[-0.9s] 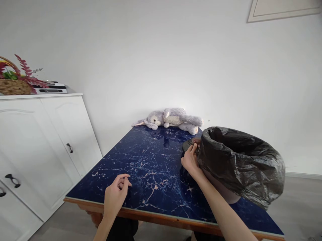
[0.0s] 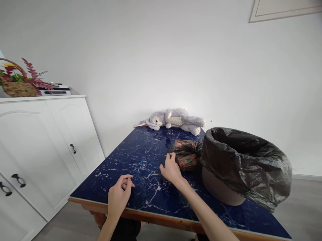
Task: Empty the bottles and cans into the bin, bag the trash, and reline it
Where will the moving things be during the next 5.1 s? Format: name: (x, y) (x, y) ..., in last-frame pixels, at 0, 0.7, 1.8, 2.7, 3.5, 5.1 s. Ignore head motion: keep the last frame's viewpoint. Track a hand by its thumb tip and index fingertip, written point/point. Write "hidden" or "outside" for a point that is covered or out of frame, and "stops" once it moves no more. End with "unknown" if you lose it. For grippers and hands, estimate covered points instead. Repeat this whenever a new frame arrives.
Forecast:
small black plastic bag: (184, 155) (177, 156) (167, 160) (153, 158) (154, 173) (155, 182)
left hand: (131, 179)/(132, 178) (131, 178)/(132, 178) (156, 162)/(162, 160) (129, 143)/(130, 143) (143, 185)/(146, 186) (113, 159)/(108, 151)
right hand: (162, 165)/(164, 158) (172, 163)/(177, 155) (169, 173)/(168, 173) (166, 179)/(165, 179) (155, 194)/(157, 207) (179, 194)/(174, 183)

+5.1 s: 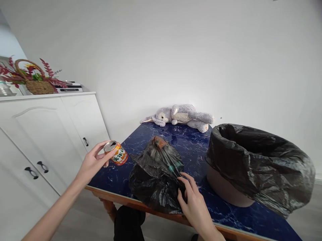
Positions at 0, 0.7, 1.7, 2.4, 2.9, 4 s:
orange drink can: (117, 153) (105, 160) stops
clear bottle with teal cap: hidden hidden (161, 169) (91, 180) (88, 168) (105, 153)
left hand: (117, 152)/(113, 144) (108, 154)/(93, 147) (155, 170)/(163, 168) (86, 162)/(88, 162) (88, 149)/(86, 151) (136, 180)/(142, 176)

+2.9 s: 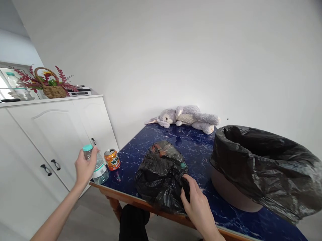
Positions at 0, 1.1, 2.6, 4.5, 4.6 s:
clear bottle with teal cap: (97, 166) (115, 152) stops
left hand: (97, 148)/(95, 150) (141, 179)/(147, 175) (161, 157)/(166, 153) unknown

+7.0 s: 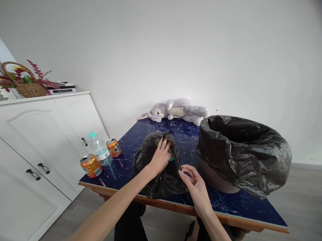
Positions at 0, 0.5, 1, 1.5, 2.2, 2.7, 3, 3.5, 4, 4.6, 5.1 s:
small black plastic bag: (158, 166) (161, 169) (156, 170) (156, 171) (157, 172) (157, 172) (156, 173) (160, 178) (156, 186) (158, 189) (156, 193)
clear bottle with teal cap: (170, 155) (154, 164) (110, 148) (115, 151) (111, 149) stops
left hand: (168, 157)/(171, 154) (154, 170)/(160, 159) (104, 137)/(103, 135) (115, 139)/(110, 137) (129, 165)/(130, 157) (131, 168)/(126, 161) (131, 169)/(127, 161) (132, 174)/(131, 172) (117, 192)/(118, 179) (122, 178)/(123, 178) (116, 176)/(128, 173)
right hand: (181, 170)/(181, 169) (181, 169)/(182, 169) (179, 171)/(181, 170) (178, 172)/(180, 171) (178, 173)/(179, 171) (177, 174)/(179, 172) (176, 176)/(178, 174) (183, 179)/(186, 174) (196, 193)/(198, 182) (198, 195)/(199, 185) (199, 215)/(198, 195)

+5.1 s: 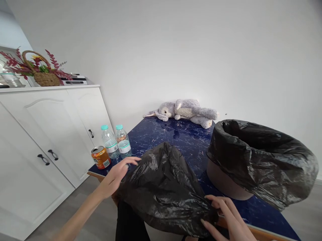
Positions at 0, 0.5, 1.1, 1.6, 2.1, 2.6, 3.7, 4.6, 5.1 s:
small black plastic bag: (165, 189) (167, 181) (167, 173) (170, 175) (176, 177) (175, 178) (164, 173) (178, 173) (179, 172)
left hand: (128, 167)/(138, 166) (173, 163)/(172, 153) (162, 156)/(161, 148) (145, 168)/(151, 158) (139, 171)/(149, 165) (147, 163)/(147, 146) (128, 181)/(134, 177) (168, 172)/(174, 163) (181, 174)/(187, 162)
right hand: (207, 214)/(206, 196) (178, 191)/(175, 181) (167, 213)/(152, 188) (195, 183)/(189, 182) (200, 193)/(214, 172) (165, 177)/(168, 163) (164, 187)/(163, 168) (191, 168)/(192, 159) (180, 171)/(178, 161)

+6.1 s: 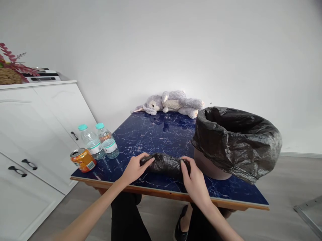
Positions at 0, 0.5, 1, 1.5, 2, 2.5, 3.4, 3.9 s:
small black plastic bag: (165, 165) (162, 162) (159, 163) (160, 165) (165, 150) (170, 149) (187, 138) (186, 134)
left hand: (152, 159)/(150, 163) (148, 155)/(147, 145) (157, 172)/(159, 155) (142, 165)/(144, 153) (137, 163)/(140, 161) (166, 156)/(169, 147) (189, 141)/(190, 136) (193, 147)/(195, 140)
right hand: (182, 163)/(180, 159) (159, 175)/(160, 161) (162, 175)/(160, 162) (138, 199)/(146, 177) (156, 167)/(159, 155) (176, 178)/(172, 163) (183, 170)/(179, 162) (183, 171)/(179, 163)

